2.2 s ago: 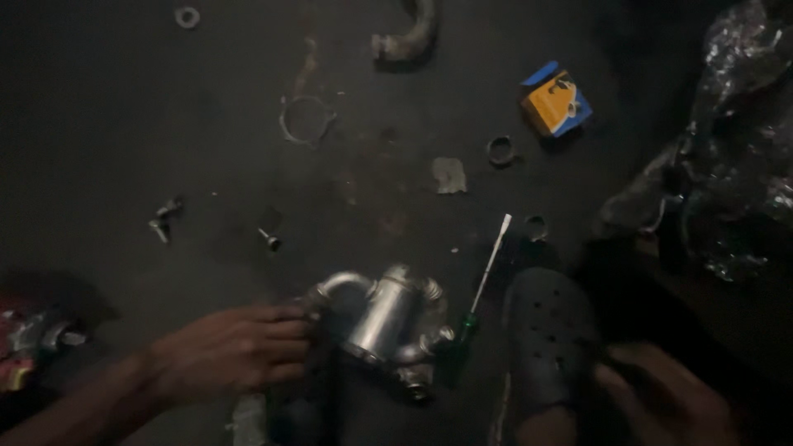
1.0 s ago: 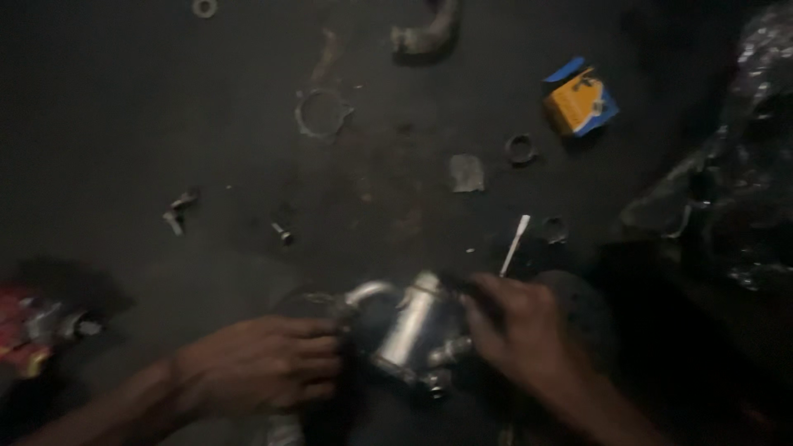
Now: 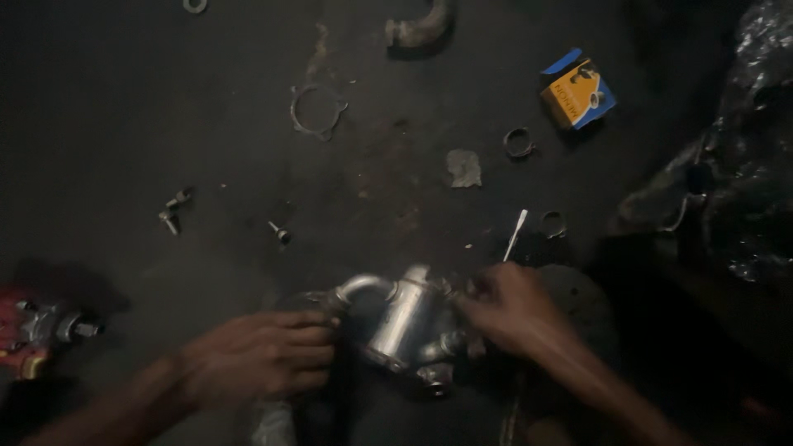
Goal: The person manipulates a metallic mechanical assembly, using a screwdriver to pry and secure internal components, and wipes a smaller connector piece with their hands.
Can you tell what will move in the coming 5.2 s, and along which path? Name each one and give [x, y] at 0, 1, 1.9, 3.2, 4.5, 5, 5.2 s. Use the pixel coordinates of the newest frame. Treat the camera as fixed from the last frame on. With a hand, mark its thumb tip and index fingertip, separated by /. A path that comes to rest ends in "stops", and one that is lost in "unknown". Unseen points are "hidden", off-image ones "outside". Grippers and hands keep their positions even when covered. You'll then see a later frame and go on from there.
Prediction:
metal cooler assembly with pipes and rubber hoses: [399, 322] [415, 328] [377, 310] [375, 309] [388, 313] [386, 303] [380, 302]
small dark piece of sandpaper: [471, 290] [514, 263] [530, 293] [451, 287] [466, 299] stops
left hand: [301, 381]/[318, 377] outside/[360, 424] [321, 400]/[328, 360] [313, 330]/[288, 338] [363, 350]/[337, 345] [348, 334]/[329, 335] [346, 334]/[328, 331]
right hand: [459, 299]/[467, 302] [507, 264]/[522, 255] [517, 295]/[519, 268] [474, 311]/[460, 282] [469, 316]/[463, 305] stops

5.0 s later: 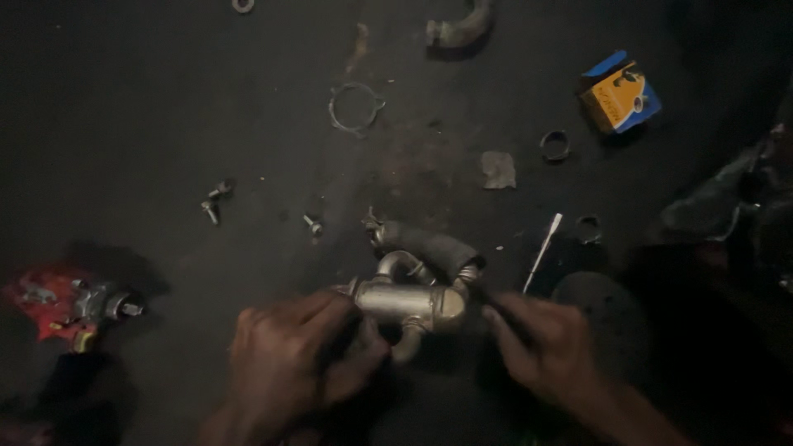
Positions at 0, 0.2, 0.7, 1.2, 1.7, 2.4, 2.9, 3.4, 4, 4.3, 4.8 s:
metal cooler assembly with pipes and rubber hoses: [406, 301] [401, 300] [409, 307] [409, 304] [411, 307] [407, 305] [409, 308] [432, 342] [441, 326] [436, 322] [445, 318]
small dark piece of sandpaper: [488, 301] [483, 300] [485, 299] [483, 287] [477, 297] [476, 292] [477, 309] [525, 259] [480, 300] [476, 297] [533, 278]
left hand: [368, 329]/[350, 329] [367, 329]/[349, 325] [379, 347]/[361, 327] [393, 349]/[372, 329] [394, 352]/[374, 324] [390, 346]/[365, 336] [391, 343]/[366, 340] [400, 422]/[412, 401] [439, 323]/[432, 303] [443, 326]/[434, 308] [440, 307]/[423, 295]
right hand: [491, 321]/[481, 303] [490, 323]/[483, 306] [504, 328]/[486, 292] [507, 320]/[486, 299] [485, 312]/[479, 300] [484, 315]/[479, 303] [490, 322]/[479, 319] [522, 277]/[518, 284] [448, 306]/[456, 287] [462, 296]/[470, 289] [555, 268]/[538, 312]

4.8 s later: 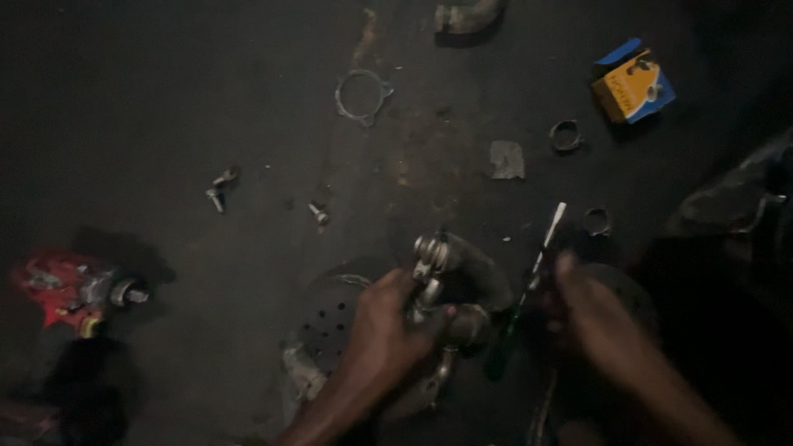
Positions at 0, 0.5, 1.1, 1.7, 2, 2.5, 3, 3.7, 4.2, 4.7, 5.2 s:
metal cooler assembly with pipes and rubber hoses: [456, 317] [451, 319] [445, 320] stops
small dark piece of sandpaper: [545, 275] [485, 304] [481, 293] [468, 313] [476, 300] [480, 306] [460, 294] [471, 287] [474, 281] [548, 242] [491, 255]
left hand: [451, 307]/[433, 293] [444, 327]/[426, 289] [437, 349]/[419, 276] [433, 344]/[416, 276] [429, 344]/[417, 279] [431, 342]/[414, 275] [432, 343]/[417, 276] [435, 343]/[418, 275] [437, 343]/[419, 276] [433, 281]/[418, 220] [434, 255]/[428, 231]
right hand: [568, 265]/[550, 309] [495, 332]/[484, 307] [486, 316]/[483, 290] [472, 338]/[468, 304] [474, 312]/[475, 300] [483, 328]/[478, 297] [475, 328]/[459, 292] [481, 322]/[470, 282] [489, 337]/[469, 280] [512, 252]/[534, 237] [468, 277]/[466, 257]

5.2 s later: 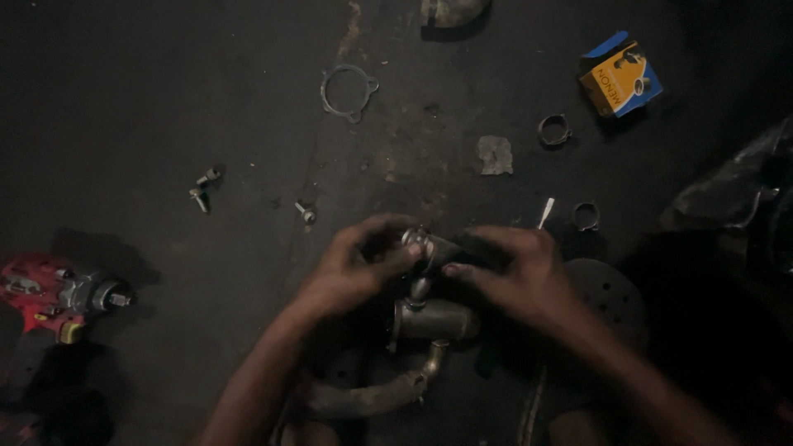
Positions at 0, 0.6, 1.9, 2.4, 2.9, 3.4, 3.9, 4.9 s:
small dark piece of sandpaper: [481, 251] [476, 257] [449, 216] [478, 207] [482, 208] [486, 258] [452, 256] [451, 244]
left hand: [422, 251]/[418, 227] [399, 283]/[401, 259] [406, 268]/[407, 264] [412, 268]/[402, 257] [428, 260]/[394, 224] [411, 277]/[402, 236] [407, 268]/[404, 246] [410, 281]/[403, 275]
right hand: [458, 274]/[456, 255] [444, 289]/[450, 246] [413, 236]/[428, 234] [443, 204]/[465, 218] [462, 203]/[465, 227] [480, 267]/[477, 262] [462, 317]/[452, 265] [474, 286]/[466, 241]

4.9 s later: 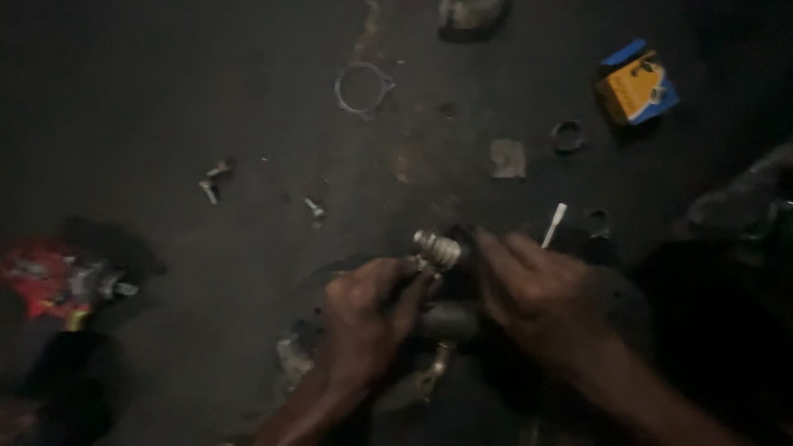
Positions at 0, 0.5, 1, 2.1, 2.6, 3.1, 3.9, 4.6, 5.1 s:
small dark piece of sandpaper: [471, 243] [471, 244] [474, 241] [484, 257] [477, 270] [471, 244] [467, 237] [465, 240] [457, 245]
left hand: [429, 279]/[422, 273] [428, 279]/[421, 269] [427, 274]/[418, 274] [429, 267]/[424, 265] [428, 271]/[421, 258] [424, 300]/[428, 268] [416, 285]/[424, 267] [412, 291]/[425, 265] [419, 296]/[426, 268]
right hand: [493, 286]/[486, 241] [492, 295]/[479, 246] [486, 274]/[475, 231] [495, 298]/[492, 256] [486, 312]/[476, 261] [485, 301]/[466, 242] [481, 270]/[463, 232] [482, 271]/[457, 237] [485, 278]/[467, 251]

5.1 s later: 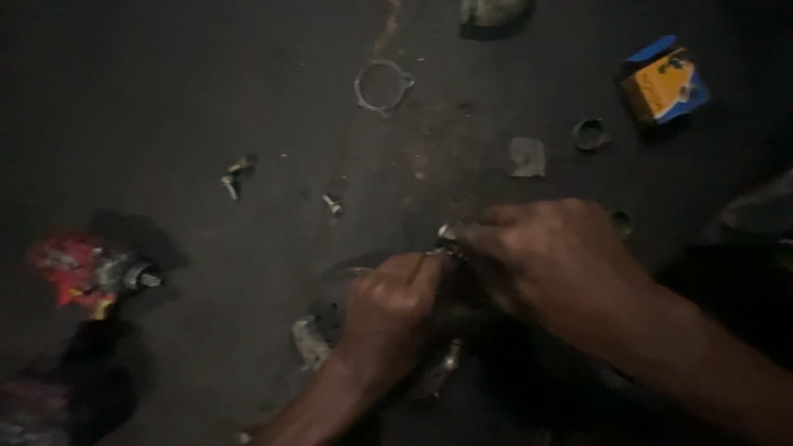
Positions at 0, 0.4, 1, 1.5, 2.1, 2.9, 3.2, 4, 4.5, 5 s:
small dark piece of sandpaper: [466, 240] [502, 213] [491, 253] [487, 238] [476, 260] [489, 244] [505, 240] [537, 231] [505, 232] [484, 242]
left hand: [426, 290]/[434, 262] [435, 282]/[433, 268] [437, 271]/[434, 260] [436, 272]/[431, 266] [434, 264]/[423, 256] [435, 259]/[432, 248] [439, 275]/[440, 248] stops
right hand: [493, 274]/[475, 247] [503, 228]/[511, 204] [488, 270]/[496, 245] [496, 259]/[499, 251] [488, 290]/[479, 258] [497, 266]/[499, 250] [509, 261]/[510, 239] [538, 254]/[537, 221] [507, 247]/[506, 225] [490, 275]/[485, 228]

